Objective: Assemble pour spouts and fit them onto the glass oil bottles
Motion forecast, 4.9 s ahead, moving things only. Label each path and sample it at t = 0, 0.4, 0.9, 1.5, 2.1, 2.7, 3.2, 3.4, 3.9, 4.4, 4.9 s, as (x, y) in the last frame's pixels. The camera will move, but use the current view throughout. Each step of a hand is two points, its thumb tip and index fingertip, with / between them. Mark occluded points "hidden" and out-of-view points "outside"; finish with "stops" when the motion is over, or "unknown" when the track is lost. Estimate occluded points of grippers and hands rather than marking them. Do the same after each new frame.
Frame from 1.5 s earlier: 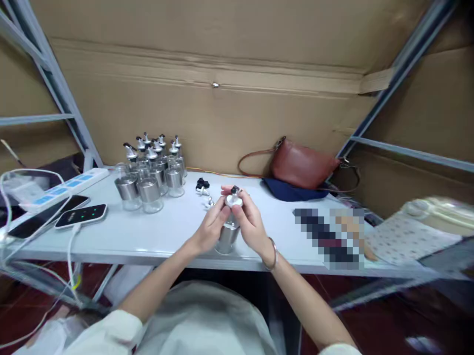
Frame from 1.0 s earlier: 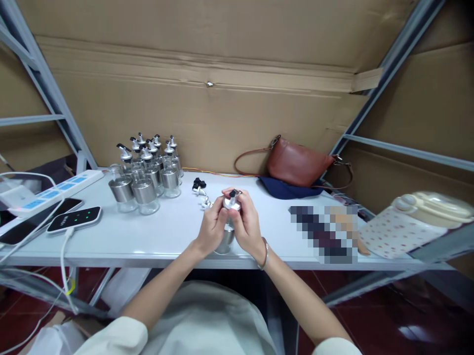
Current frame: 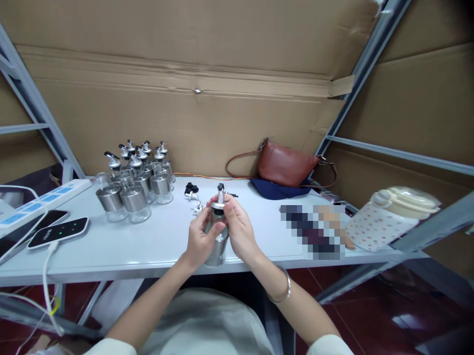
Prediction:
glass oil bottle with steel sleeve: (216, 245) (207, 238) (165, 207) (156, 201) stops
silver pour spout: (220, 202) (238, 191) (237, 216) hidden hidden (245, 232) (246, 231) (246, 232) (238, 225) (244, 225) (238, 229)
black spout lever: (221, 186) (243, 176) (240, 208) hidden hidden (226, 210) (232, 202) (235, 195) (232, 199) stops
black rubber stopper: (219, 211) (236, 199) hidden hidden hidden hidden hidden hidden hidden hidden hidden
left hand: (223, 221)/(221, 205) (211, 215)/(208, 201) (177, 198)/(164, 182) (232, 221)/(237, 224) (230, 230)/(230, 231) (223, 208)/(227, 210) (229, 200)/(229, 202) (235, 199)/(233, 197) (235, 217)/(234, 219) (235, 217)/(228, 220) (235, 217)/(229, 223)
right hand: (228, 202)/(212, 204) (247, 184)/(232, 188) (238, 218)/(231, 216) (228, 219)/(229, 233) (228, 226)/(227, 235) (249, 215)/(241, 228) (251, 215)/(244, 226) (251, 216)/(245, 226) (239, 220)/(239, 222) (236, 220)/(238, 220) (237, 220)/(236, 227)

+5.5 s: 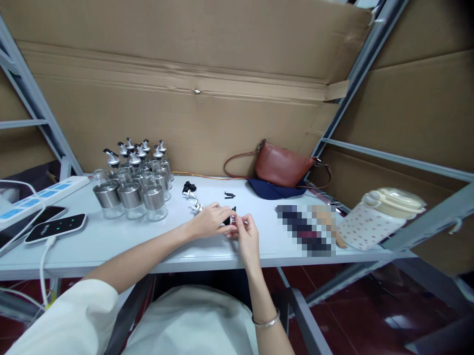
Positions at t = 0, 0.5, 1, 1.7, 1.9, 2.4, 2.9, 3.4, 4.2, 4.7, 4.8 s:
silver pour spout: (230, 221) (230, 223) (236, 221) (225, 227) (221, 224) (222, 215) (221, 214) (220, 214) (230, 218) (240, 221) (240, 223)
small black spout cap: hidden hidden hidden hidden (243, 224) (243, 211) (243, 214) (236, 210) stops
black rubber stopper: (226, 222) hidden hidden (220, 228) (215, 224) (219, 220) (218, 218) (217, 218) (228, 219) (235, 220) (235, 222)
left hand: (234, 227)/(234, 219) (236, 230)/(233, 221) (238, 220)/(234, 225) (235, 224)/(228, 231) (230, 221)/(225, 227) (228, 209)/(226, 214) (227, 206)/(226, 211) (227, 206)/(224, 208) (232, 215)/(228, 210) (235, 225)/(238, 221) (235, 226)/(237, 222)
right hand: (237, 215)/(237, 225) (240, 215)/(238, 233) (243, 214)/(238, 229) (238, 219)/(229, 234) (248, 219)/(242, 230) (246, 212)/(242, 213) (246, 217)/(241, 215) (246, 219)/(235, 210) (230, 220)/(228, 211) (241, 213)/(245, 226) (241, 215)/(244, 227)

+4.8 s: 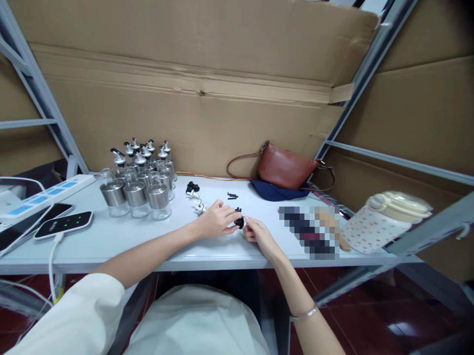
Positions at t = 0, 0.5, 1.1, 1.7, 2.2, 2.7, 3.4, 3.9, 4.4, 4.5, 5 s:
silver pour spout: (244, 223) (246, 223) (241, 224) (235, 219) (241, 218) (240, 216) (234, 217) (217, 220) (208, 219) stops
black rubber stopper: (239, 222) (242, 221) (237, 224) (230, 217) (236, 210) (204, 187) (201, 192) stops
left hand: (239, 226)/(241, 222) (242, 224)/(234, 218) (235, 223)/(235, 217) (233, 207)/(224, 220) (235, 208)/(229, 210) (201, 186)/(204, 186) (196, 198)/(198, 200) (211, 205)/(213, 203) (206, 229)/(212, 206) (205, 228)/(210, 205) (206, 224)/(211, 209)
right hand: (245, 216)/(247, 227) (246, 218)/(247, 231) (244, 222)/(245, 235) (237, 223)/(235, 223) (247, 216)/(243, 231) (245, 214)/(240, 225) (239, 217)/(236, 224) (224, 221)/(222, 209) (216, 224)/(212, 208) (217, 223)/(215, 210) (214, 228)/(209, 213)

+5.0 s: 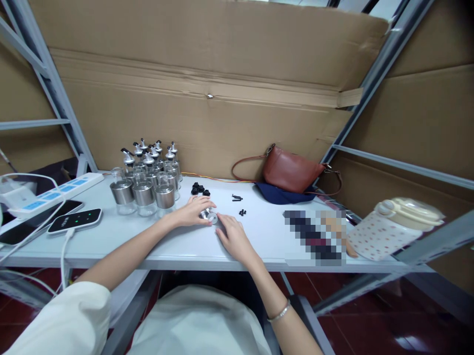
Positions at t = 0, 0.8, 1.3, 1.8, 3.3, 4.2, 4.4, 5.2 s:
glass oil bottle with spout: (132, 174) (134, 177) (141, 172) (118, 154) hidden (122, 183) (123, 183) (118, 181)
glass oil bottle with steel sleeve: (144, 194) (144, 194) (144, 194) (144, 194) (144, 194) (144, 194) (144, 194) (143, 205)
silver pour spout: hidden hidden hidden hidden (140, 169) (140, 169) (140, 169) (135, 178)
left hand: (212, 225)/(216, 210) (148, 152)/(143, 148) (149, 143)/(143, 142) (58, 80)/(57, 77) unknown
right hand: (219, 229)/(215, 214) (221, 226)/(221, 209) (223, 224)/(221, 209) (224, 223)/(222, 209) (222, 223)/(219, 213) (221, 223)/(219, 212) stops

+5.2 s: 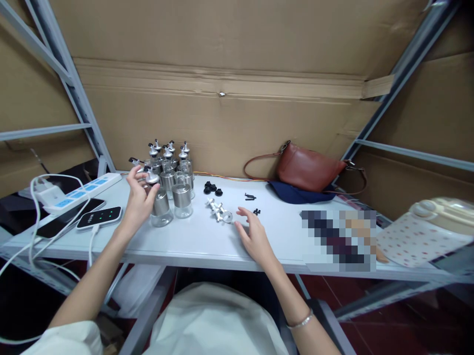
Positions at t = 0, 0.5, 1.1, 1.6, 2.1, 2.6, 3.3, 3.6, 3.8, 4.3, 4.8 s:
glass oil bottle with steel sleeve: (160, 203) (187, 227) (210, 233) (212, 237) (212, 239) (171, 212) (163, 193) stops
silver pour spout: (152, 177) (183, 196) (210, 201) (214, 202) (215, 198) (253, 207) (243, 219) (242, 217) (242, 218) (243, 223) (235, 231)
black spout lever: (147, 170) (181, 188) (210, 191) (214, 192) (215, 187) (254, 195) (245, 211) (244, 210) (245, 210) (243, 211) hidden
left hand: (158, 185)/(142, 167) (190, 206)/(192, 204) (206, 206)/(215, 199) (208, 207)/(219, 201) (209, 206)/(221, 201) (156, 186)/(166, 180) (162, 172)/(158, 164) (224, 213)/(225, 203) (246, 216)/(243, 215) (249, 214)/(247, 220) (249, 251)/(236, 244)
right hand: (237, 222)/(237, 209) (230, 229)/(223, 225) (216, 207)/(208, 196) (214, 210)/(210, 198) (216, 201)/(212, 197) (259, 204)/(248, 209) (244, 216)/(237, 219) (242, 219)/(238, 218) (242, 220)/(238, 214) (249, 220)/(244, 209) (240, 226)/(231, 219)

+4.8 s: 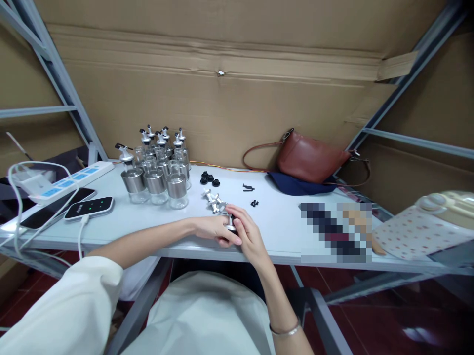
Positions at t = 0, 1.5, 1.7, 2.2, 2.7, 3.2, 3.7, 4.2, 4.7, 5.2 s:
silver pour spout: (230, 224) (239, 215) (241, 220) (243, 221) (242, 221) (241, 220) (242, 217) (242, 217) (248, 217) (250, 214)
small black spout cap: hidden (244, 208) (245, 215) (248, 215) (259, 206) (259, 208) stops
left hand: (244, 245)/(232, 237) (245, 212)/(238, 220) (246, 216)/(239, 224) (249, 220)/(242, 227) (250, 220)/(243, 226) (250, 220)/(243, 225) (248, 216)/(238, 214) (248, 221)/(237, 215) (243, 221)/(239, 217) (244, 216)/(242, 217)
right hand: (236, 219)/(226, 212) (254, 196)/(246, 199) (246, 209)/(237, 212) (252, 211)/(247, 214) (261, 205)/(262, 208) (263, 211)/(258, 209) (261, 212)/(254, 211) (242, 212)/(247, 228) (251, 209)/(253, 227) (254, 209)/(259, 227)

